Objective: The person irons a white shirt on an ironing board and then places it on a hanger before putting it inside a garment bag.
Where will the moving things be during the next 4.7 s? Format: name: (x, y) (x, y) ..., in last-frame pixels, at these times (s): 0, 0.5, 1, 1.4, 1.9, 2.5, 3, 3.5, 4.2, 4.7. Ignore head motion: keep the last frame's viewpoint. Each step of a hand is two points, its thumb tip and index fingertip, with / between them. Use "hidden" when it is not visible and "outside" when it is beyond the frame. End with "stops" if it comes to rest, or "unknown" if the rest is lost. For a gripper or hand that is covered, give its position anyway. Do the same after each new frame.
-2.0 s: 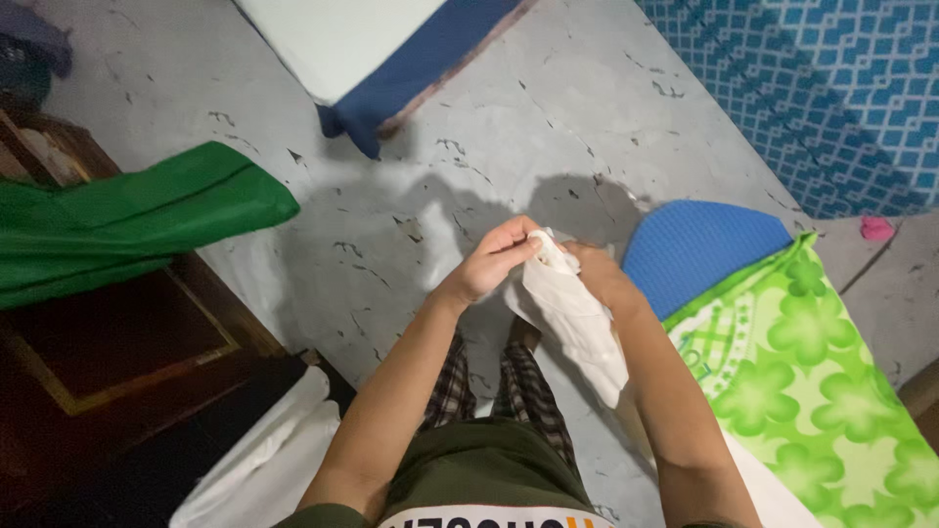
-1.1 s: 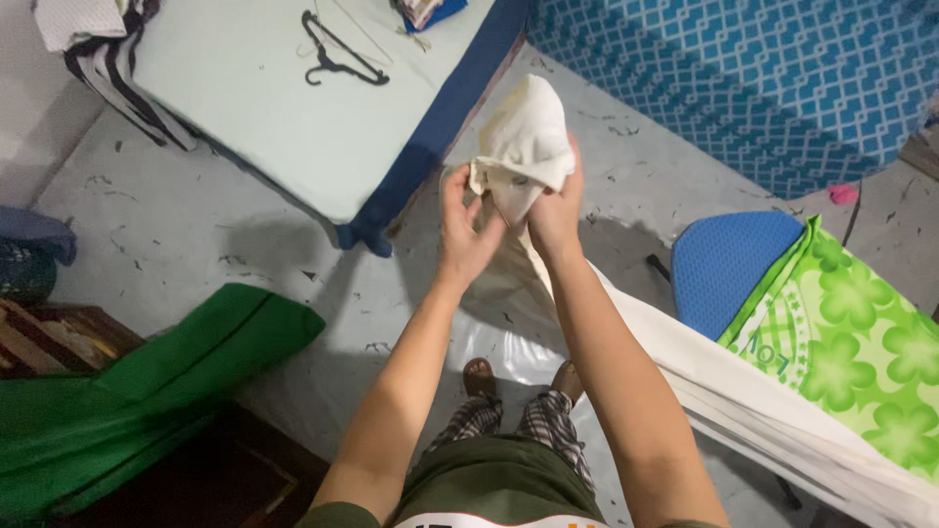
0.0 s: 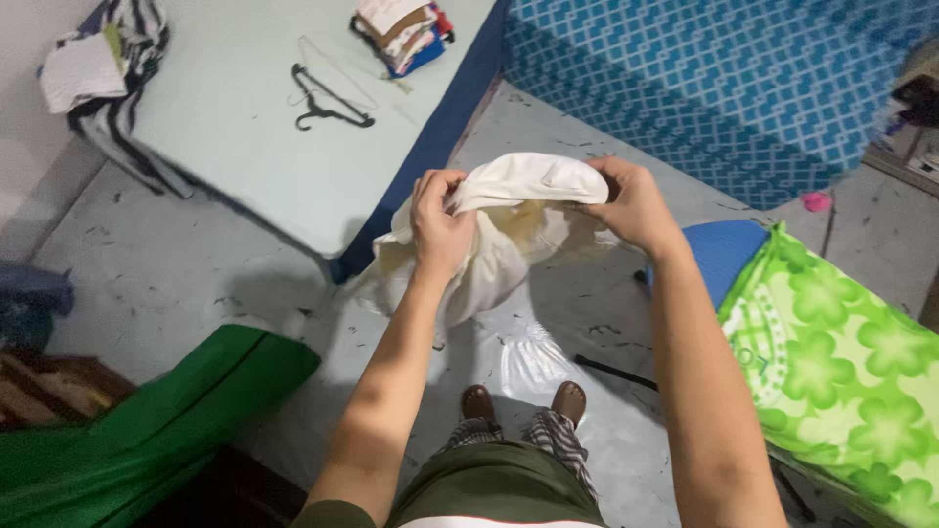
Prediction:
white gathered shirt: (484, 235) (593, 223) (816, 155) (836, 267) (820, 321) (835, 317) (890, 310) (853, 310) (862, 313) (876, 335)
left hand: (468, 192)/(463, 178) (556, 172)/(554, 171) (695, 256)/(705, 244) (748, 358)/(755, 352) (732, 424)/(734, 403) (828, 350)/(802, 305) (803, 289)/(791, 287) (824, 385)/(838, 345) (797, 393)/(798, 351) (861, 426)/(853, 380)
right hand: (572, 207)/(573, 173) (649, 202)/(648, 207) (918, 167)/(932, 152) (889, 359)/(890, 354) (893, 422)/(905, 417) (862, 366)/(892, 378) outside (902, 389)/(914, 394) (825, 382)/(849, 360) outside

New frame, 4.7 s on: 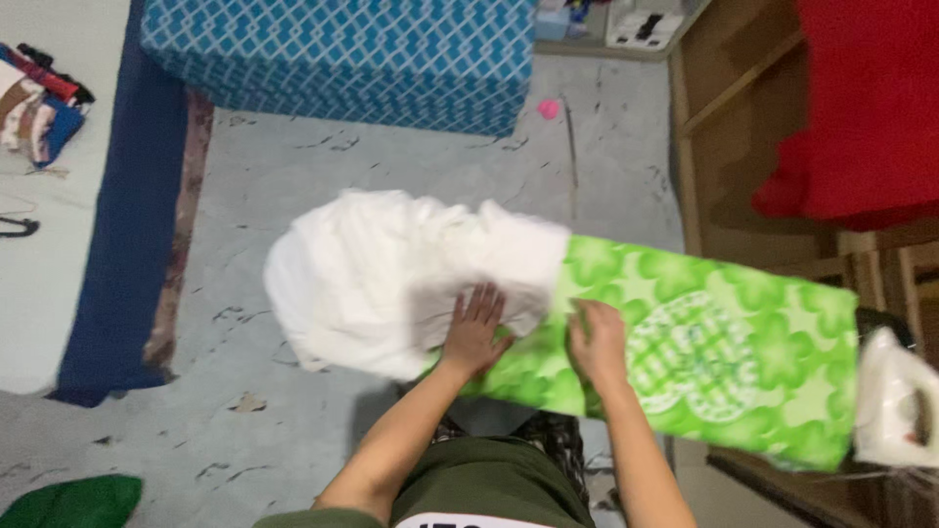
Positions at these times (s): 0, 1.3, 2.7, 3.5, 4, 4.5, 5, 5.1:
white gathered shirt: (411, 276) (453, 279) (391, 270) (375, 283) stops
white clothes iron: (896, 403) (838, 347) (443, 295) (439, 303) (437, 326) (426, 308) stops
left hand: (513, 336)/(502, 294) (590, 305)/(585, 292) (351, 307)/(348, 311) (434, 344)/(402, 335) (410, 366)/(401, 354) (402, 357)/(381, 341) stops
right hand: (573, 319)/(576, 302) (836, 326)/(843, 311) (456, 294)/(456, 264) (456, 293)/(453, 265) (457, 321)/(445, 294) (427, 289)/(430, 260) (425, 287)/(436, 266) (422, 285)/(436, 266)

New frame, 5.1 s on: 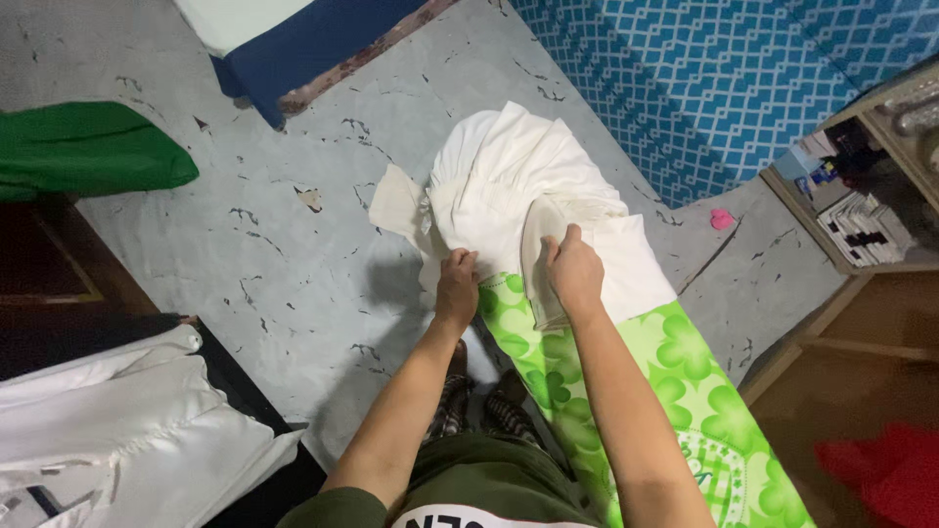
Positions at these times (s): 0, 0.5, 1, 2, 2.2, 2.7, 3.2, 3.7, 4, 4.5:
white gathered shirt: (514, 208) (522, 212) (528, 212) (550, 224) (550, 224) (550, 224) (550, 224) (536, 218) (525, 210) (503, 171)
white clothes iron: (550, 257) (566, 270) (561, 302) outside outside outside outside stops
left hand: (475, 276)/(476, 253) (464, 277)/(471, 256) (463, 276)/(473, 256) (686, 450)/(709, 455) outside outside (606, 372)/(621, 362) (464, 298)/(449, 270) (470, 290)/(460, 271) (508, 242)/(509, 220)
right hand: (548, 241)/(569, 239) (563, 253)/(585, 250) (557, 287)/(579, 277) outside outside outside (634, 425)/(637, 410) (512, 275)/(504, 274) (506, 255)/(508, 275) (590, 136)/(579, 139)

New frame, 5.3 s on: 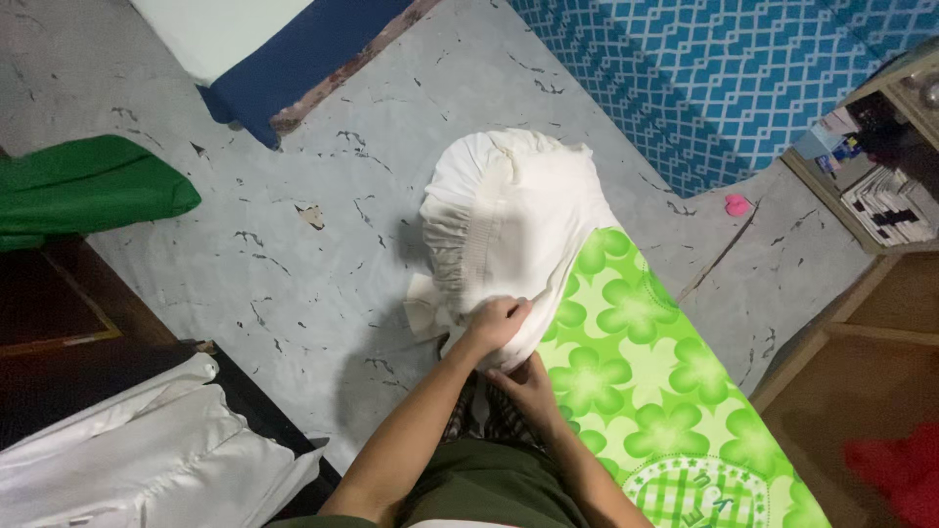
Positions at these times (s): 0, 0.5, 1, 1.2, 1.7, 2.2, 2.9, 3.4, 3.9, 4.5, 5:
white gathered shirt: (511, 235) (516, 262) (558, 308) (555, 307) (558, 298) (548, 306) (555, 300) stops
white clothes iron: outside outside outside outside outside outside outside outside outside outside (623, 386)
left hand: (529, 306)/(521, 309) (561, 334)/(555, 324) (557, 392)/(589, 349) (570, 398)/(614, 375) (584, 418)/(594, 410) (559, 466)/(560, 463) (589, 379)/(606, 348) (692, 509)/(713, 510) outside (722, 492)/(740, 507) (527, 306)/(535, 287)
right hand: (494, 370)/(503, 342) (567, 383)/(565, 365) (692, 398)/(699, 390) (742, 376)/(755, 360) (649, 343)/(669, 331) (657, 385)/(665, 372) (605, 389)/(640, 375) outside outside outside (609, 381)/(624, 358)

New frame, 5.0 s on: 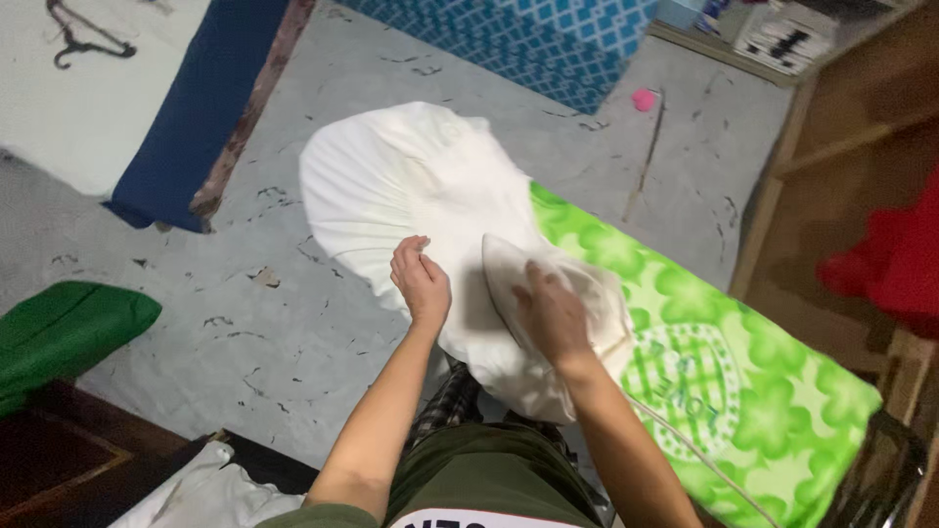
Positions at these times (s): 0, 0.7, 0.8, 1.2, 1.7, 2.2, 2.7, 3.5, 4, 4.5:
white clothes iron: (516, 289) (450, 264) (452, 268) (450, 246) (503, 218) (515, 230) (491, 252) (448, 237) (502, 294) (502, 226)
left hand: (426, 260)/(424, 240) (410, 261)/(404, 239) (407, 264)/(405, 240) (399, 259)/(407, 237) (406, 263)/(407, 237) (411, 265)/(408, 239) (407, 273)/(409, 242) (391, 261)/(395, 242) (396, 247)/(404, 236) (399, 253)/(409, 241)
right hand: (513, 292)/(524, 267) (455, 271)/(466, 241) (455, 274)/(468, 247) (452, 241)/(459, 209) (501, 205)/(522, 189) (518, 218)/(538, 204) (491, 249)/(508, 225) (450, 238)/(460, 213) (503, 300)/(517, 273) (502, 217)/(521, 194)

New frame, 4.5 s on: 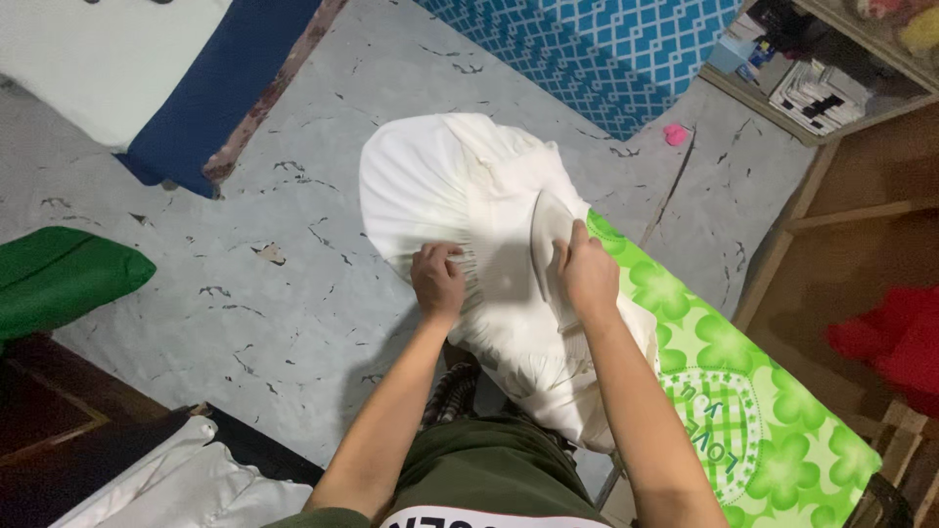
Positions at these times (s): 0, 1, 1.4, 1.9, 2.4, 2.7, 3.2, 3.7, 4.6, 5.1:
white clothes iron: (556, 252) (512, 295) (501, 260) (569, 253) (578, 282) (575, 257) (503, 256) (657, 363) outside outside
left hand: (445, 263)/(457, 253) (432, 246)/(442, 231) (426, 249)/(438, 231) (464, 263)/(478, 250) (465, 255)/(479, 245) (457, 256)/(469, 246) (442, 252)/(456, 237) (509, 252)/(529, 236) (763, 504)/(792, 517) (760, 472)/(785, 479)
right hand: (557, 244)/(578, 223) (518, 305)/(535, 278) (499, 258)/(512, 241) (574, 239)/(597, 222) (584, 273)/(603, 251) (576, 247)/(597, 225) (498, 259)/(509, 235) (637, 353)/(659, 319) outside (840, 512)/(874, 510)

